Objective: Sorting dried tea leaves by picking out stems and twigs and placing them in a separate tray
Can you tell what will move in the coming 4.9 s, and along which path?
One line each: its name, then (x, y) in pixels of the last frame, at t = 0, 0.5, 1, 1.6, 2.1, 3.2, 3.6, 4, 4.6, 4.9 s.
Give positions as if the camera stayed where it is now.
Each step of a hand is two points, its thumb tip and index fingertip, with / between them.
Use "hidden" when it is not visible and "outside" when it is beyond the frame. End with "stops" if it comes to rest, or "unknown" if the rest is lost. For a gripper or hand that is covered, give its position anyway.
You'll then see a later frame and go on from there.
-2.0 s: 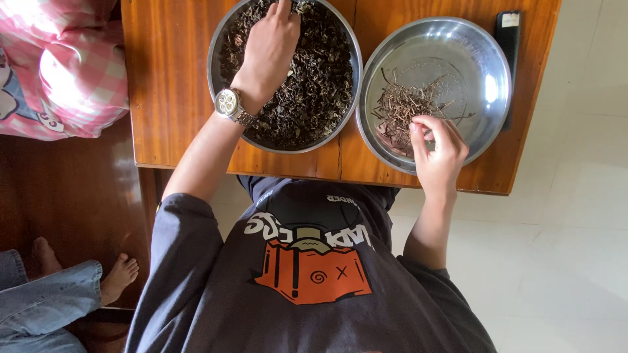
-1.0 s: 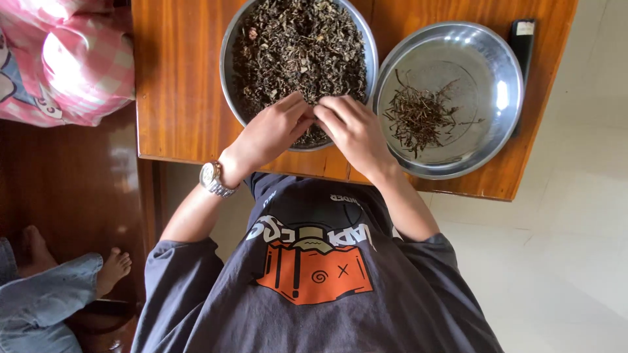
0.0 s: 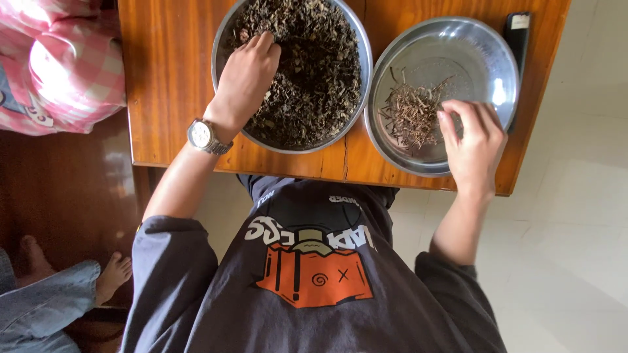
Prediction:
thin dried tea stem: hidden hidden hidden hidden (303, 74) (338, 115) (375, 114) hidden hidden hidden
left hand: (261, 59)/(269, 62) (279, 87)/(277, 89) (290, 115)/(295, 111) (291, 116)/(288, 112) (300, 78)/(296, 75) (336, 118)/(334, 116) (372, 111)/(366, 114) (278, 79)/(273, 66) (283, 79)/(280, 75) (299, 92)/(303, 90)
right hand: (441, 108)/(446, 108) (321, 45)/(322, 39) (307, 36)/(306, 26) (304, 37)/(306, 37) (310, 74)/(310, 72) (342, 119)/(342, 117) (382, 114)/(381, 116) (440, 111)/(436, 103) (420, 111)/(420, 108) (381, 116)/(384, 110)

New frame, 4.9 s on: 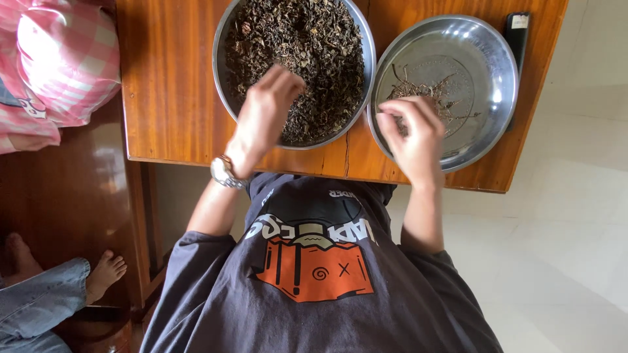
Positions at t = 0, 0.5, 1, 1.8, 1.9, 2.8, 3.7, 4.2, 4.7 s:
thin dried tea stem: hidden (323, 109) (341, 102) (419, 98) hidden hidden hidden hidden hidden
left hand: (298, 87)/(303, 84) (317, 118)/(322, 116) (293, 102)/(284, 99) (284, 89)/(279, 71) (283, 88)/(281, 73) (285, 81)/(281, 82) (292, 84)/(288, 66) (265, 114)/(294, 84) (308, 119)/(306, 86)
right hand: (381, 112)/(384, 106) (325, 110)/(325, 108) (350, 99)/(350, 97) (424, 99)/(425, 99) (413, 97)/(416, 97) (298, 106)/(302, 89) (421, 104)/(423, 101) (346, 91)/(349, 68) (326, 81)/(316, 60)

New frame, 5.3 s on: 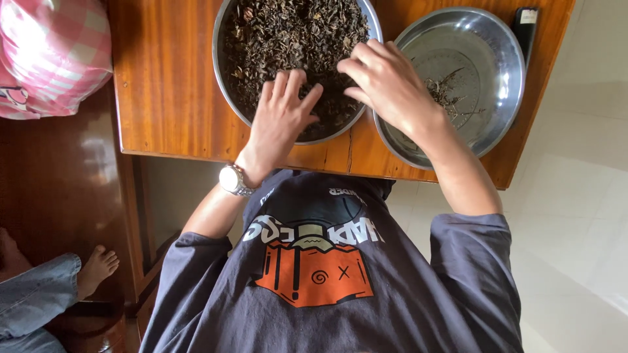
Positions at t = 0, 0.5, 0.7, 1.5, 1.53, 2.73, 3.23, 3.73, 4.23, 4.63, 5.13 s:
left hand: (316, 117)/(317, 84) (305, 98)/(309, 70) (329, 114)/(331, 89) (278, 45)/(244, 8) (280, 45)/(245, 6) (279, 19)/(283, 8) (283, 8)/(278, 10) (271, 39)/(273, 41) (272, 35)/(275, 44) (288, 41)/(282, 44) (306, 65)/(303, 67)
right hand: (351, 92)/(345, 66) (368, 77)/(364, 59) (373, 70)/(364, 60) (354, 67)/(362, 41) (349, 64)/(359, 34) (326, 26)/(318, 2) unknown

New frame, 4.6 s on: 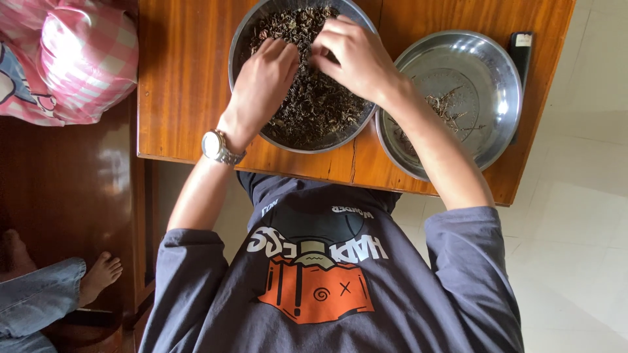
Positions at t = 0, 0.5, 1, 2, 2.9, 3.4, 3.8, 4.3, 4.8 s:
thin dried tea stem: hidden (316, 75) (374, 88) hidden hidden hidden hidden hidden hidden
thin dried tea stem: hidden hidden hidden hidden (328, 13) (328, 70) (327, 84) (333, 90) (416, 119)
left hand: (298, 60)/(292, 63) (313, 81)/(311, 83) (297, 73)/(292, 73) (312, 32)/(315, 30) (317, 31)/(320, 37) (323, 73)/(322, 76) (323, 85)/(321, 84) (305, 91)/(300, 88) (280, 84)/(268, 74)
right hand: (315, 58)/(318, 51) (322, 79)/(323, 74) (384, 86)/(382, 91) (435, 121)/(440, 125) (405, 101)/(412, 102) (333, 87)/(344, 72) (328, 92)/(334, 80) (337, 94)/(341, 90) (418, 119)/(424, 118)

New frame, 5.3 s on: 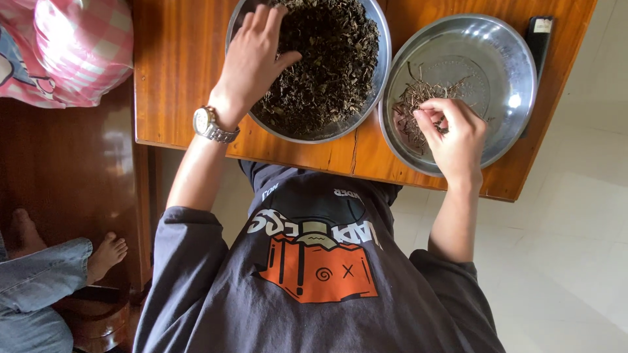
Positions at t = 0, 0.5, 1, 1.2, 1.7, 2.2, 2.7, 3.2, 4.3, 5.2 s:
thin dried tea stem: hidden hidden hidden hidden hidden hidden hidden hidden (339, 82) (350, 96)
left hand: (299, 54)/(281, 7) (271, 68)/(289, 64) (286, 60)/(286, 67) (290, 62)/(287, 64) (320, 110)/(317, 111) (295, 75)/(283, 70) (280, 63)/(285, 62) (289, 83)/(287, 87) (327, 91)/(325, 91) (322, 93)/(321, 93)
right hand: (418, 111)/(424, 109) (414, 110)/(419, 110) (412, 110)/(418, 109) (399, 107)/(405, 103) (325, 109)/(331, 106) (418, 104)/(425, 106) (376, 78)/(381, 70) (338, 52)/(338, 47) (345, 83)/(347, 78) (355, 96)/(355, 95)

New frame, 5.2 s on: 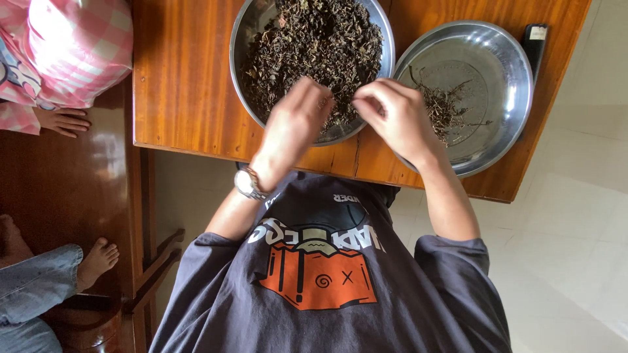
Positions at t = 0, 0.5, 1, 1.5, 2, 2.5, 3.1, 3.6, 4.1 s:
thin dried tea stem: (353, 100) (430, 112) hidden hidden hidden hidden hidden hidden hidden
left hand: (325, 97)/(325, 97) (284, 58)/(276, 60) (285, 61)/(278, 65) (280, 79)/(278, 83) (277, 80)/(271, 82) (284, 82)/(278, 78) (287, 73)/(286, 76) (284, 72)/(283, 72) (290, 73)/(288, 74)
right hand: (359, 100)/(358, 98) (431, 113)/(438, 112) (348, 67)/(350, 55) (338, 46)/(338, 43) (328, 49)/(331, 40) (331, 51)/(335, 49) (335, 58)/(338, 48) (336, 52)/(331, 48) (335, 54)/(332, 48)

